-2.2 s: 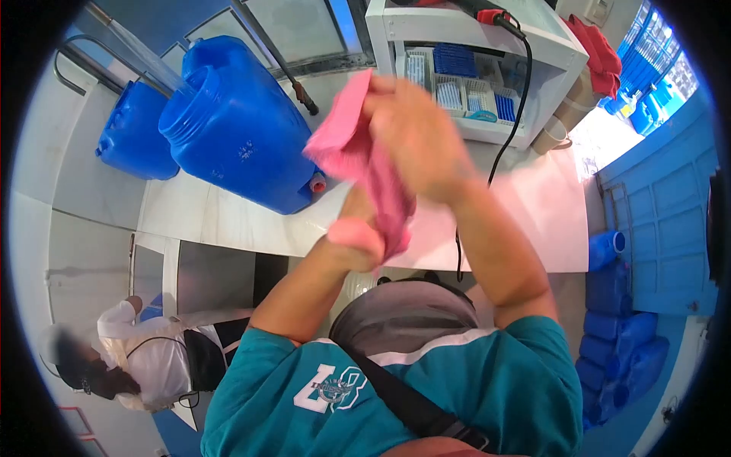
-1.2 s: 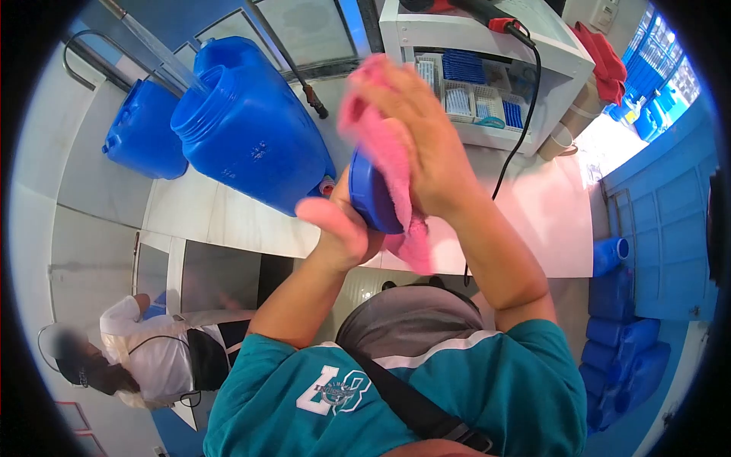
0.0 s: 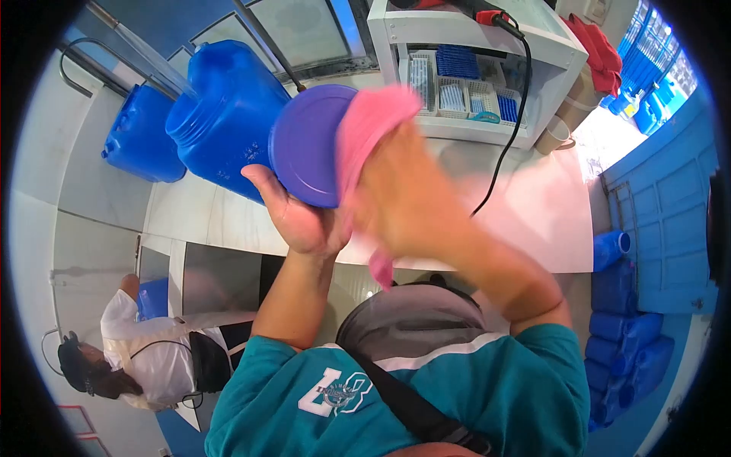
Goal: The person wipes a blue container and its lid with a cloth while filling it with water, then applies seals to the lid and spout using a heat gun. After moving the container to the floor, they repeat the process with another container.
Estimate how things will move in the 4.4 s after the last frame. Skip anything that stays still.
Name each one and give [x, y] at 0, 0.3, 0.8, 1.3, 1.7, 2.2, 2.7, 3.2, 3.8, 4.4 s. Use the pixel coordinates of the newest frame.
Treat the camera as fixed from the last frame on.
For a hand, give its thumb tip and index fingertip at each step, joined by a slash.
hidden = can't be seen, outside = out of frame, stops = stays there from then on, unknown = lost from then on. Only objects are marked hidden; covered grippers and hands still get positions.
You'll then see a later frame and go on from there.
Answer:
pink cloth: [368, 143] [371, 135] [372, 149] [333, 128] [351, 134] [386, 126] [384, 141] [367, 142] [388, 154] [377, 112]
round blue lid: [318, 146] [316, 140] [322, 147] [284, 146] [339, 105] [351, 158] [338, 111] hidden hidden [345, 167]
left hand: [244, 167]/[314, 110] [245, 165]/[318, 111] [229, 191]/[332, 110] [227, 172]/[294, 94] [262, 161]/[318, 110] [279, 160]/[358, 107] [284, 170]/[338, 117] unknown
right hand: [354, 192]/[367, 150] [342, 185]/[357, 133] [346, 193]/[344, 147] [329, 190]/[322, 117] [329, 203]/[319, 143] [366, 137]/[377, 79] [336, 192]/[337, 129] [330, 230]/[329, 174] [332, 199]/[319, 146] [361, 156]/[372, 117]

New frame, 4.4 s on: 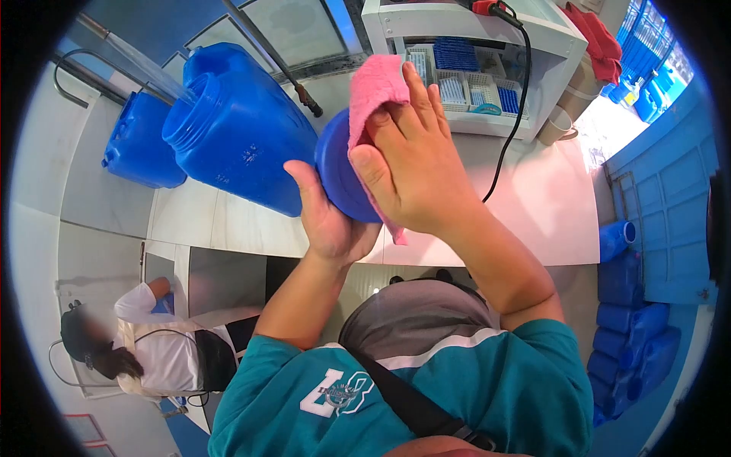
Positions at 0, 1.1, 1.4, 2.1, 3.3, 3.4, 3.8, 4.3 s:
pink cloth: [372, 109] [366, 154] [403, 134] [463, 152] [374, 142] [369, 150] [372, 150] [386, 142]
round blue lid: [343, 166] [360, 114] hidden hidden [347, 160] [360, 161] [360, 159] [378, 164]
left hand: [275, 169]/[352, 119] [260, 181]/[324, 129] [294, 168]/[363, 119] [291, 181]/[373, 117] [273, 163]/[342, 123] [307, 156]/[387, 126] [263, 176]/[365, 109] [284, 172]/[373, 122]
right hand: [357, 154]/[368, 114] [330, 231]/[331, 165] [327, 182]/[315, 114] [350, 228]/[353, 125] [352, 233]/[381, 114] [338, 216]/[365, 90] [349, 210]/[367, 98] [339, 232]/[355, 103]

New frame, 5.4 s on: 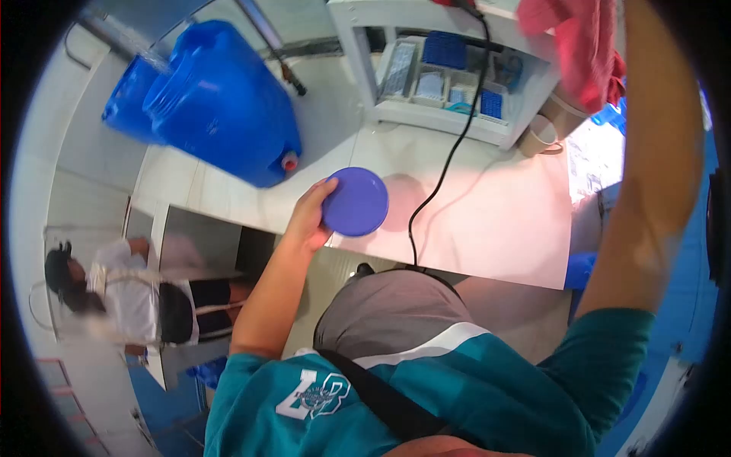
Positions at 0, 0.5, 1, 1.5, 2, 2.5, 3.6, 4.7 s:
pink cloth: hidden hidden hidden [214, 113] [191, 190] [145, 280] [224, 223] [280, 221]
round blue lid: hidden hidden [332, 200] [332, 200] [332, 200] [330, 166] [364, 155] [364, 155]

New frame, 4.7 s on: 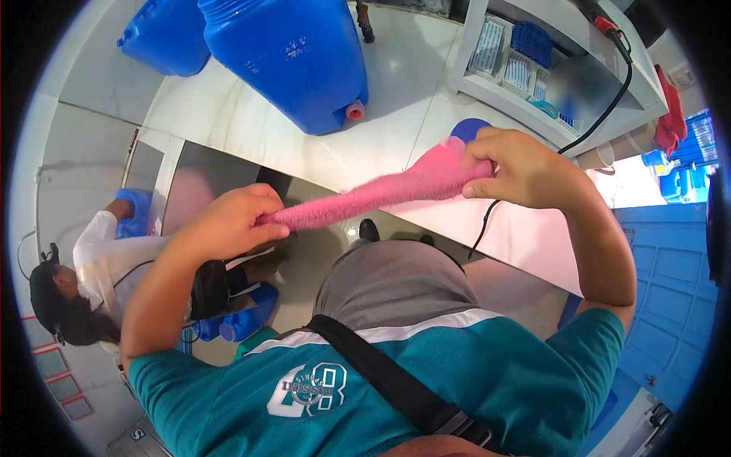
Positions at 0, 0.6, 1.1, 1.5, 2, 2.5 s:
pink cloth: [383, 192] [390, 91] outside outside [279, 4] outside
left hand: [284, 232]/[279, 204] [393, 77]/[403, 89] outside [161, 7]/outside stops
right hand: [471, 178]/[465, 163] [384, 149]/[373, 111] [276, 12]/outside [278, 1]/outside [277, 29]/[269, 7] outside

